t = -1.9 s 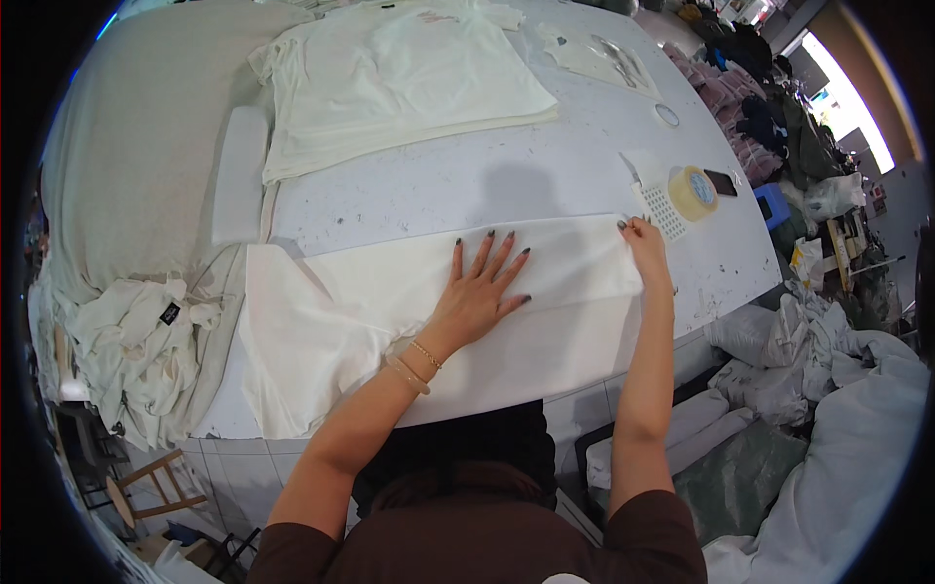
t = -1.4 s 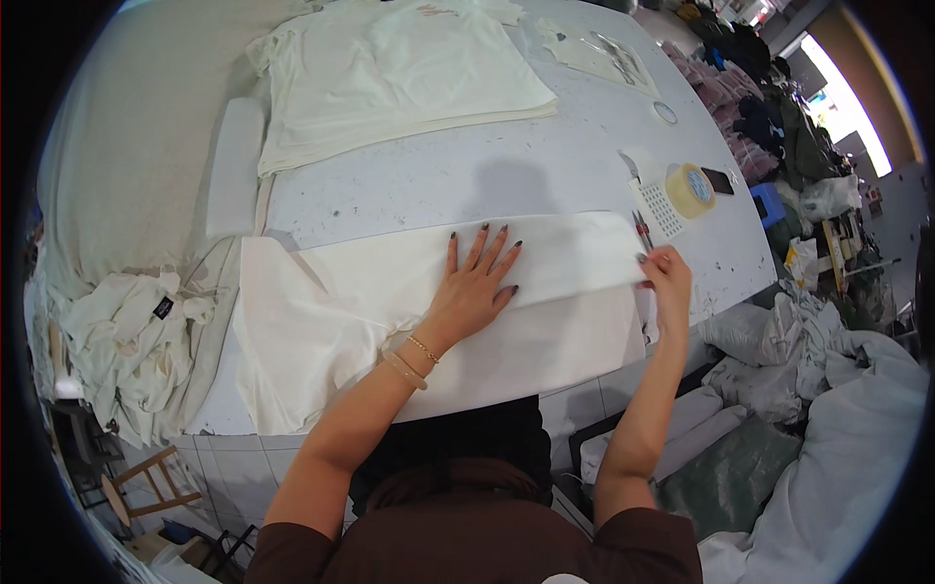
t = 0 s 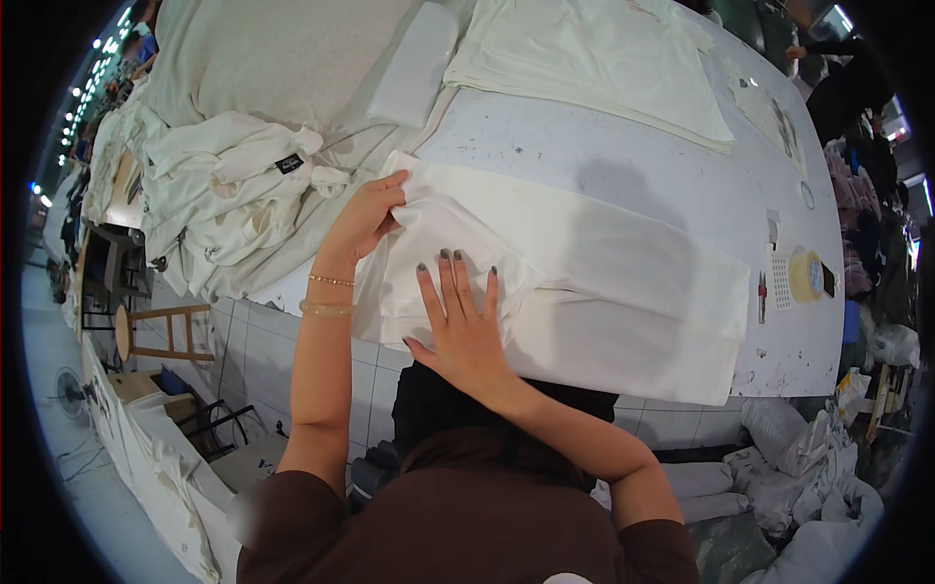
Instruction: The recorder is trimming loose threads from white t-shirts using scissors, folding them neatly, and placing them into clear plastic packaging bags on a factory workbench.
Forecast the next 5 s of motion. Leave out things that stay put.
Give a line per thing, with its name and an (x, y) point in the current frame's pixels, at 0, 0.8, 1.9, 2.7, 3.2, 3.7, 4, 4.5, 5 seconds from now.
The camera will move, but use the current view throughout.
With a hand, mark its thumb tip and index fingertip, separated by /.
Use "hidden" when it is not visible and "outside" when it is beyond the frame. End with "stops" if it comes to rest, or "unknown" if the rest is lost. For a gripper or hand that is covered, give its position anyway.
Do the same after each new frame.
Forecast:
left hand: (403, 199)/(409, 178) (370, 191)/(370, 155) (407, 232)/(407, 214) (426, 224)/(416, 207) (429, 203)/(427, 209) (424, 241)/(404, 223) (410, 250)/(400, 238) (425, 224)/(415, 194) (428, 243)/(434, 214)
right hand: (414, 338)/(427, 269) (500, 369)/(458, 349) (509, 245)/(517, 228) (522, 232)/(531, 215) (540, 210)/(547, 204) (415, 170)/(411, 170) (412, 171)/(398, 166) (572, 213)/(579, 223) (581, 232)/(585, 209)

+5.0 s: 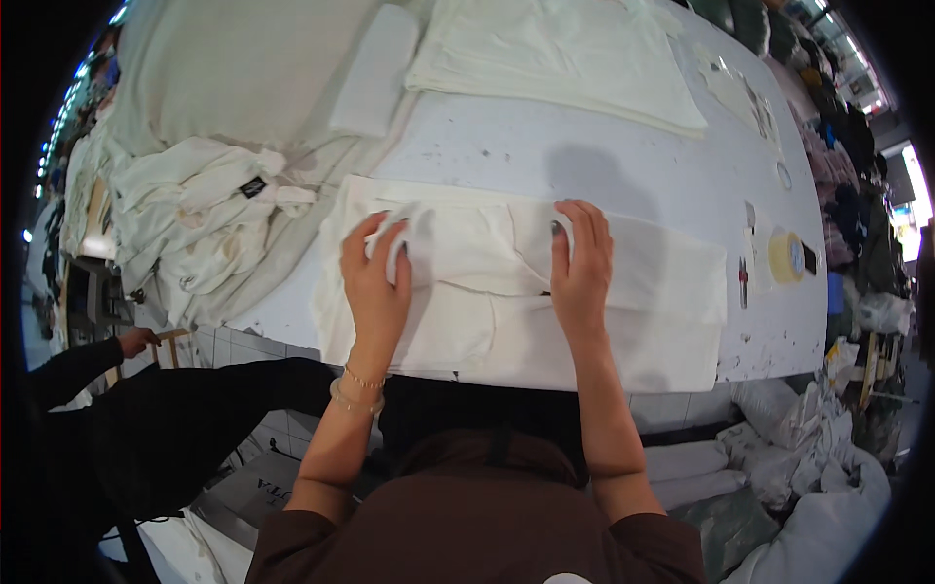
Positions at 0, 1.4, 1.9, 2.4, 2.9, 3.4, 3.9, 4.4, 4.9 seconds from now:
plain white t-shirt: (519, 285) (596, 269) (553, 249) (571, 249) (608, 261) (592, 256) (551, 251) (579, 247) (582, 241)
left hand: (400, 256)/(403, 227) (598, 313)/(602, 252) (551, 386)/(563, 334) (546, 390)/(551, 350) (559, 173)/(555, 134) (470, 287)/(450, 297) (490, 129)/(480, 118) (517, 146)/(527, 123) (563, 206)/(559, 161)
right hand: (557, 234)/(560, 210) (819, 274)/(821, 257) (505, 225)/(524, 200) (499, 243)/(513, 215) (685, 346)/(688, 333) (609, 206)/(632, 172) (474, 342)/(471, 300) (453, 352)/(450, 310) (634, 173)/(629, 155)

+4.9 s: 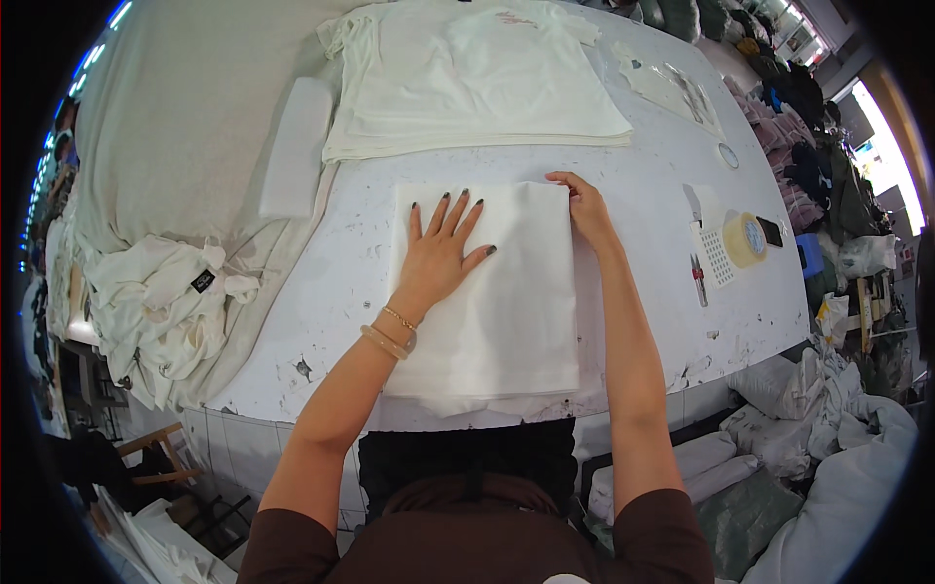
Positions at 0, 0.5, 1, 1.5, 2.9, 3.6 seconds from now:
printed white t-shirt in clear bag: hidden hidden hidden hidden (605, 170) (572, 257)
left hand: (489, 249)/(478, 204) (475, 245)/(462, 201) (436, 366)/(425, 316) (388, 316)/(387, 282) (396, 294)/(404, 263) (453, 324)/(463, 299)
right hand: (560, 197)/(552, 180) (513, 230)/(520, 193) (510, 337)/(524, 290) (483, 362)/(481, 326) (562, 154)/(581, 159) (541, 392)/(521, 407)

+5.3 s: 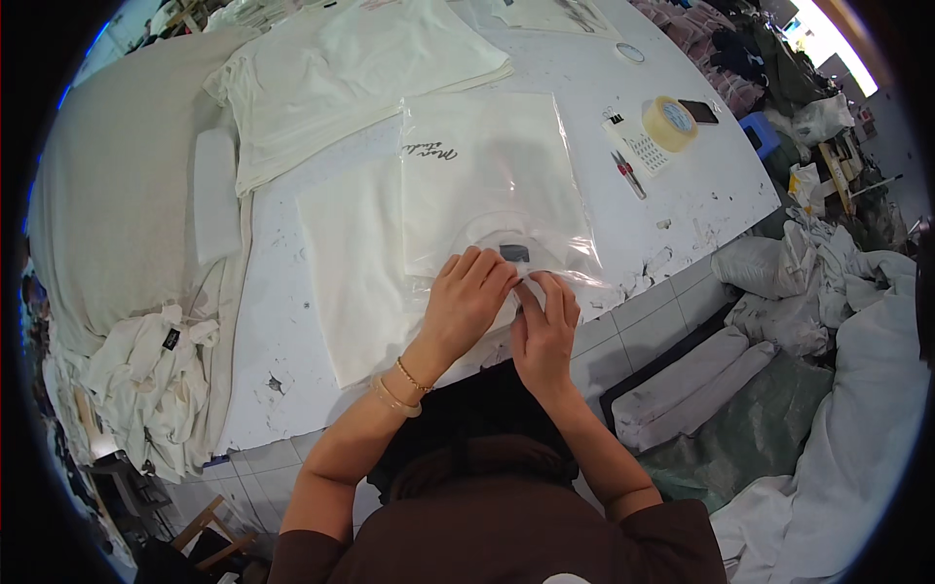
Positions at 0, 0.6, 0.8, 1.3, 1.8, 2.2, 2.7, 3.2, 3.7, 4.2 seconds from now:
left hand: (511, 281)/(509, 274) (510, 286)/(510, 277) (512, 292)/(512, 284) (493, 252)/(502, 238) (480, 258)/(493, 230) (505, 271)/(512, 238) (581, 351)/(585, 344) (533, 300)/(540, 310) (372, 334)/(381, 363) (426, 287)/(435, 299)
right hand: (521, 313)/(520, 285) (502, 304)/(510, 286) (499, 297)/(508, 269) (494, 276)/(510, 240) (479, 286)/(510, 235) (493, 312)/(510, 275) (609, 283)/(603, 292) (595, 280)/(601, 296) (635, 234)/(630, 244) (639, 109)/(638, 123)

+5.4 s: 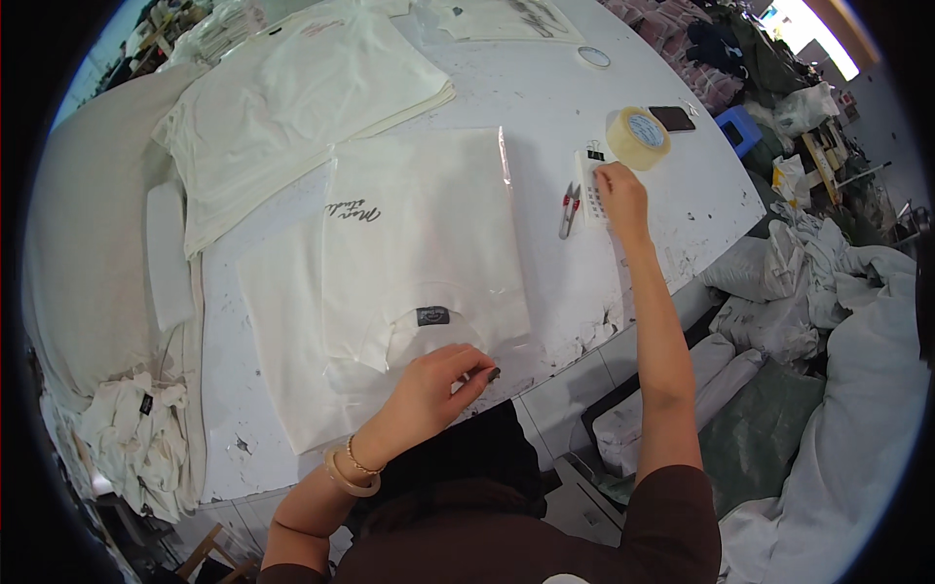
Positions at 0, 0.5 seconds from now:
left hand: (485, 381)/(488, 375) (487, 381)/(492, 339)
right hand: (593, 178)/(594, 172) (516, 263)/(502, 252)

